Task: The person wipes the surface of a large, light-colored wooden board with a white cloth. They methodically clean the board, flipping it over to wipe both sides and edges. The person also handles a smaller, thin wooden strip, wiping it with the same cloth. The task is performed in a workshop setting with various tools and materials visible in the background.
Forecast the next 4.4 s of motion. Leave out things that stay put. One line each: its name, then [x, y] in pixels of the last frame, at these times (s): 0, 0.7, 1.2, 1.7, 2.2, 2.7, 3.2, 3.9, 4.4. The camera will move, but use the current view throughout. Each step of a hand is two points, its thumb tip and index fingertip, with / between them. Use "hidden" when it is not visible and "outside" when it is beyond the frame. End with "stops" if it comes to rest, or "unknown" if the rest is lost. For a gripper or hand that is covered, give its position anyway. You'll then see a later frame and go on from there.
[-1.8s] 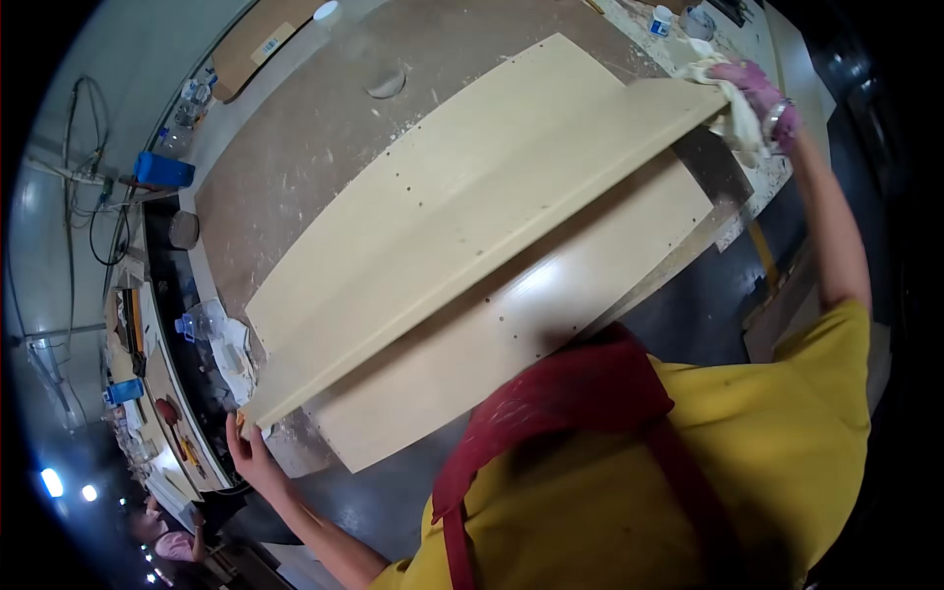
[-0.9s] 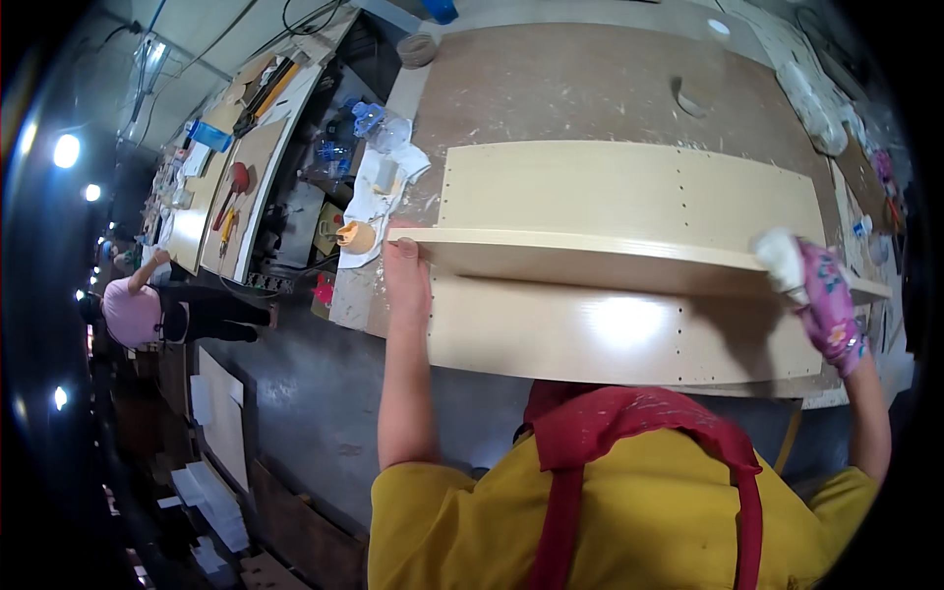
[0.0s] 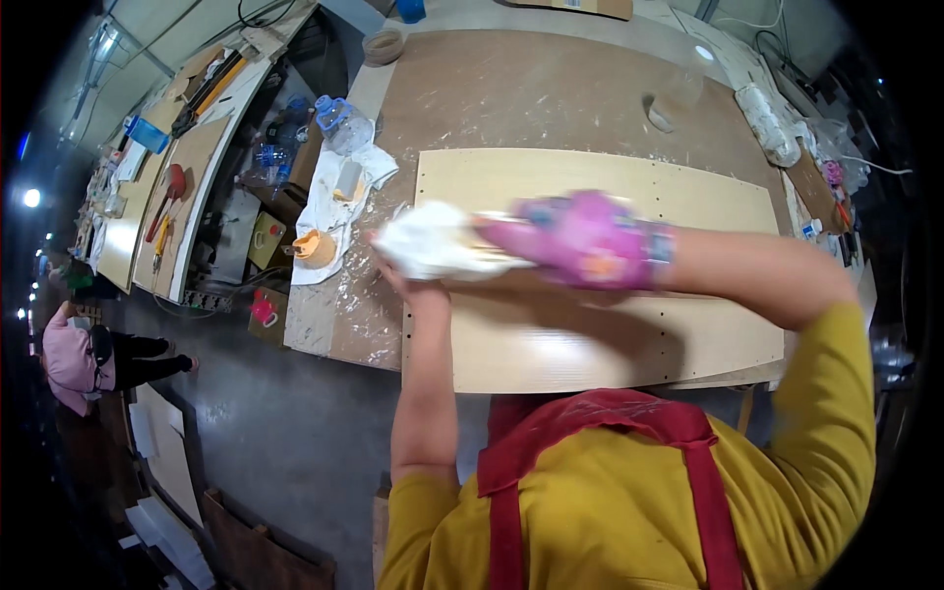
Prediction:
long light wooden board: [590, 280] [602, 279] [619, 264] [625, 272] [633, 290] [674, 295] [692, 289] [691, 286] [669, 287]
white cloth: [443, 243] [464, 271] [507, 241] [443, 198] [576, 233] [527, 229] [778, 252] [792, 251] [743, 251]
left hand: [373, 240]/[382, 222] [361, 248]/[388, 216] [366, 230]/[383, 217] [365, 233]/[373, 218] [424, 267]/[406, 249] [414, 270]/[398, 266] [489, 293]/[480, 235] [521, 271]/[498, 240] [522, 270]/[497, 243]
right hand: [543, 273]/[485, 221] [396, 242]/[401, 226] [447, 217]/[450, 207] [465, 229]/[463, 202] [610, 250]/[600, 245] [567, 278]/[566, 258] [765, 273]/[777, 259] [792, 277]/[787, 264] [753, 277]/[759, 266]

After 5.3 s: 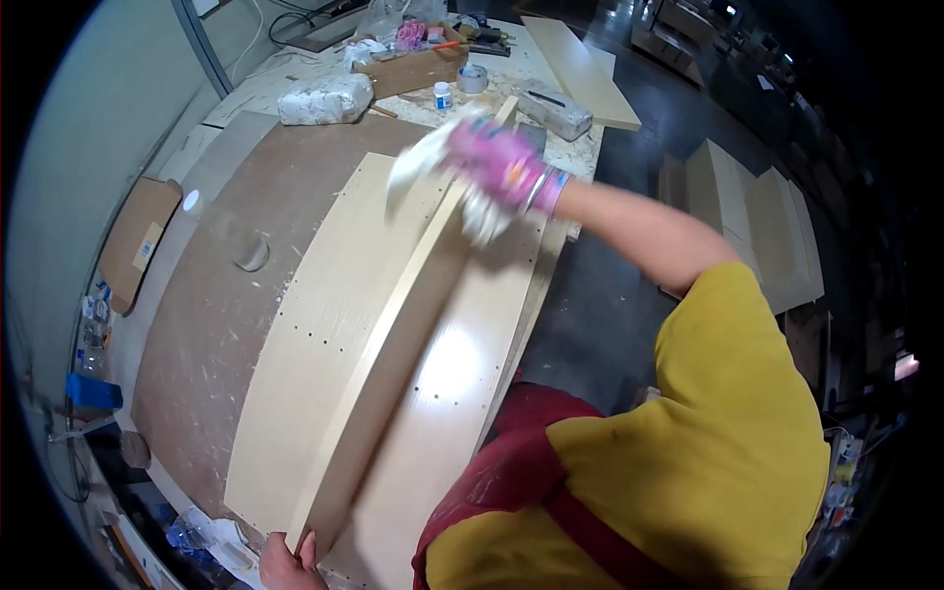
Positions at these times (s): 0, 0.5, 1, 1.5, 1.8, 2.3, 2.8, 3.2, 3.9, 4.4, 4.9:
long light wooden board: [401, 332] [394, 329] [393, 327] [384, 337] [420, 323] stops
white cloth: [450, 170] [476, 132] [531, 102] [291, 199] [298, 199] [297, 196] [282, 190] [294, 196] [301, 206] [304, 200] [317, 205]
clear plastic bottle with white cap: [229, 232] [229, 232] [229, 232] [229, 232] [229, 232] [221, 242] [252, 212] [204, 194] [214, 205] [215, 266] [218, 267]
left hand: [314, 534]/[292, 550] [313, 540]/[285, 538] [313, 543]/[294, 544] [321, 554]/[300, 542] [238, 453]/[235, 437] [232, 230]/[201, 237] [254, 251]/[228, 215] [204, 203]/[217, 168] [221, 221]/[215, 188] [218, 254]/[197, 262] [332, 506]/[304, 479]
right hand: [453, 169]/[455, 160] [472, 155]/[473, 141] [512, 61]/[519, 56] [294, 151]/[289, 153] [302, 156]/[284, 164] [306, 150]/[290, 157] [293, 143]/[278, 151] [306, 151]/[281, 160] [302, 157]/[282, 172] [307, 150]/[287, 164] [283, 159]/[253, 192]

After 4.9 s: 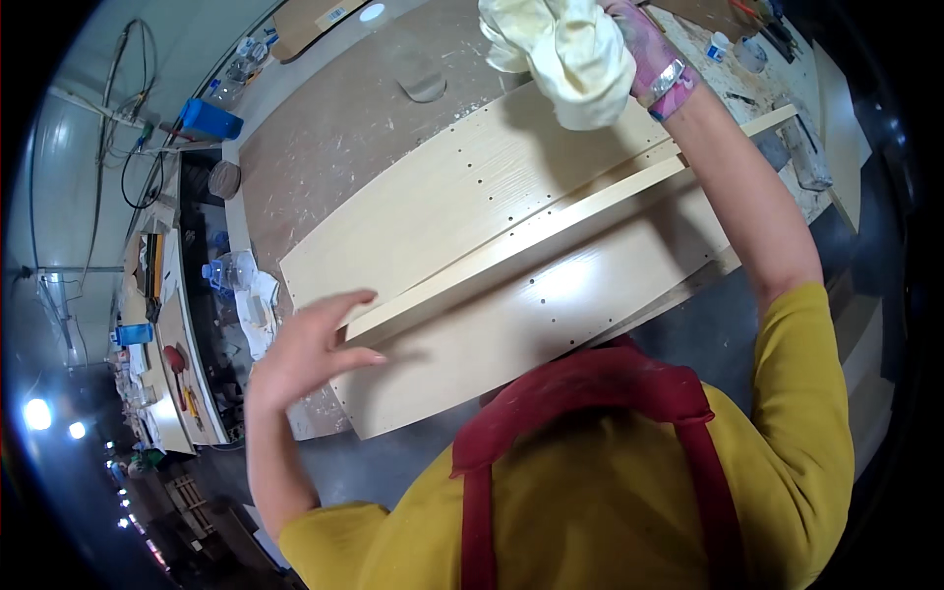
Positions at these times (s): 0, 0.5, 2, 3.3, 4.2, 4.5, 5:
long light wooden board: [553, 236] [539, 225] [569, 196] [593, 186] [591, 186] [569, 183] [568, 178]
white cloth: [563, 56] [648, 132] [765, 87] [816, 120] [790, 145] [687, 97] [730, 159]
left hand: [378, 341]/[371, 298] [382, 325]/[357, 316] [414, 313]/[392, 289] [513, 261]/[487, 252] [512, 261]/[483, 251] [502, 265]/[480, 250] [489, 266]/[468, 248]
right hand: outside/[496, 2] [664, 192]/[651, 160] [766, 105]/[763, 94] [811, 94]/[813, 86] [794, 84]/[794, 81] [714, 116]/[718, 99] [744, 134]/[732, 131]

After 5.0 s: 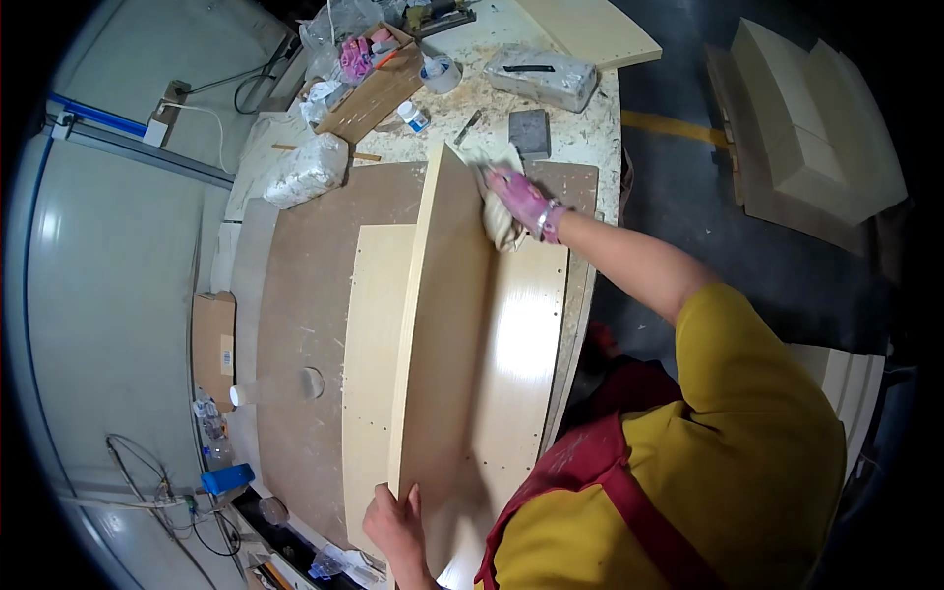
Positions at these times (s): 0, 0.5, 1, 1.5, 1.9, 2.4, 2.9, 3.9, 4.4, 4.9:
long light wooden board: [440, 347] [436, 346] [435, 348] [436, 361] [428, 512] [421, 512] [422, 500] [474, 456] [485, 464] [421, 446]
white cloth: [501, 204] [492, 202] [459, 198] [449, 149] [410, 321] [392, 478] outside [481, 170] [469, 180] [455, 116]
left hand: [416, 491]/[392, 497] [415, 497]/[392, 503] [414, 500]/[391, 505] [422, 489]/[396, 490] [432, 487]/[403, 493] [410, 587]/[397, 584] [405, 584]/[395, 582] outside outside outside
right hand: [483, 175]/[481, 177] [479, 184]/[478, 177] [465, 180]/[453, 180] [485, 167]/[472, 151] [455, 276]/[407, 301] [434, 462]/[399, 482] [403, 583]/outside [476, 158]/[482, 166] [493, 179]/[481, 169] [497, 141]/[473, 113]

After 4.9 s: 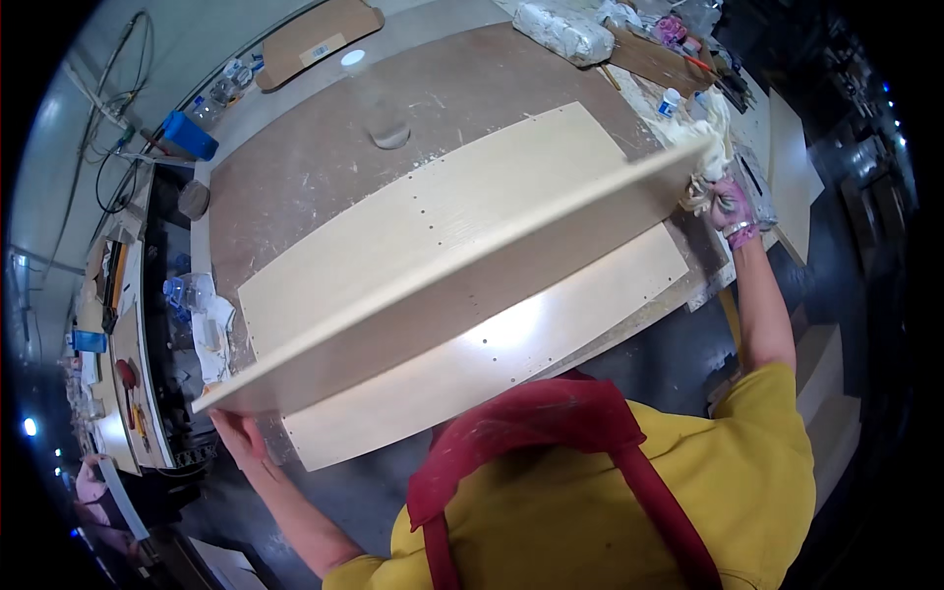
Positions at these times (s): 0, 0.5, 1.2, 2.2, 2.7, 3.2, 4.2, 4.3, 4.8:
long light wooden board: [472, 273] [391, 342] [346, 346] [411, 312] [433, 314] [440, 318] [447, 319] [438, 318] [448, 312]
white cloth: [705, 140] [634, 179] [247, 389] [212, 432] [629, 175] [419, 291] [485, 250] [426, 282] [502, 236]
left hand: [212, 407]/[217, 385] [235, 418]/[231, 399] [239, 398]/[238, 383] [242, 396]/[250, 372] [207, 424]/[195, 402] [359, 364]/[329, 359] stops
right hand: [709, 180]/[711, 152] [684, 223]/[665, 191] [289, 391]/[262, 375] [222, 403]/[230, 394] [644, 233]/[641, 199] [487, 290]/[469, 257] [494, 294]/[509, 267] [482, 304]/[494, 289] [494, 278]/[500, 259]

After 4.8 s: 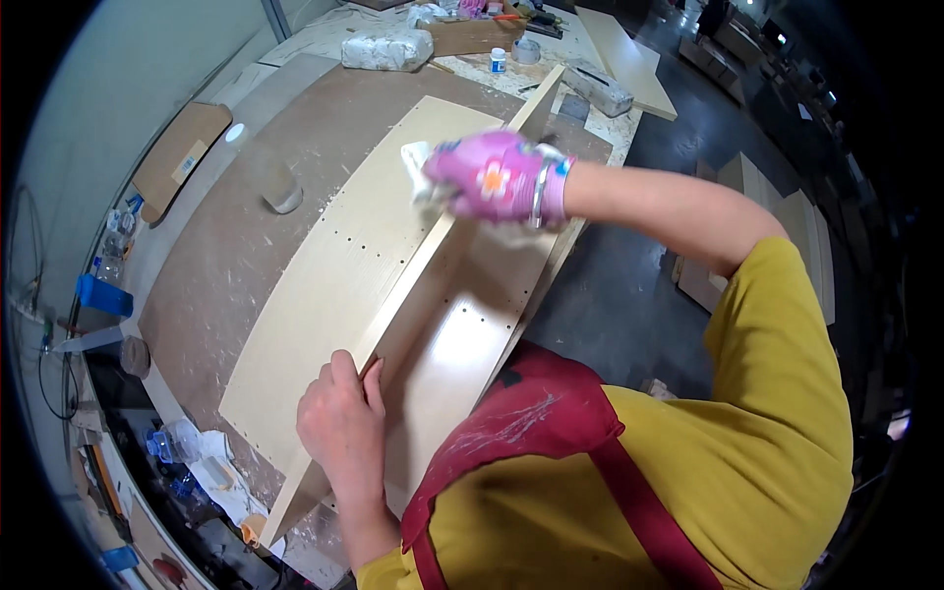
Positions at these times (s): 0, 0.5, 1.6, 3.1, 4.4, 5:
long light wooden board: [420, 277] [442, 256] [461, 194] [461, 194] [461, 194] [451, 233]
white cloth: [431, 184] [451, 51] [362, 123] [360, 133] [356, 133] [359, 125]
clear plastic bottle with white cap: [265, 171] [265, 171] [263, 177] [233, 108] [239, 180] [253, 162]
left hand: [374, 368]/[348, 382] [378, 373]/[354, 388] [272, 171]/[240, 172] [289, 102]/[301, 92] [241, 156]/[214, 156] [409, 345]/[380, 309]
right hand: [443, 220]/[438, 205] [446, 26]/[434, 31] [380, 83]/[362, 89] [367, 96]/[347, 101] [370, 89]/[353, 98] [369, 67]/[350, 73]

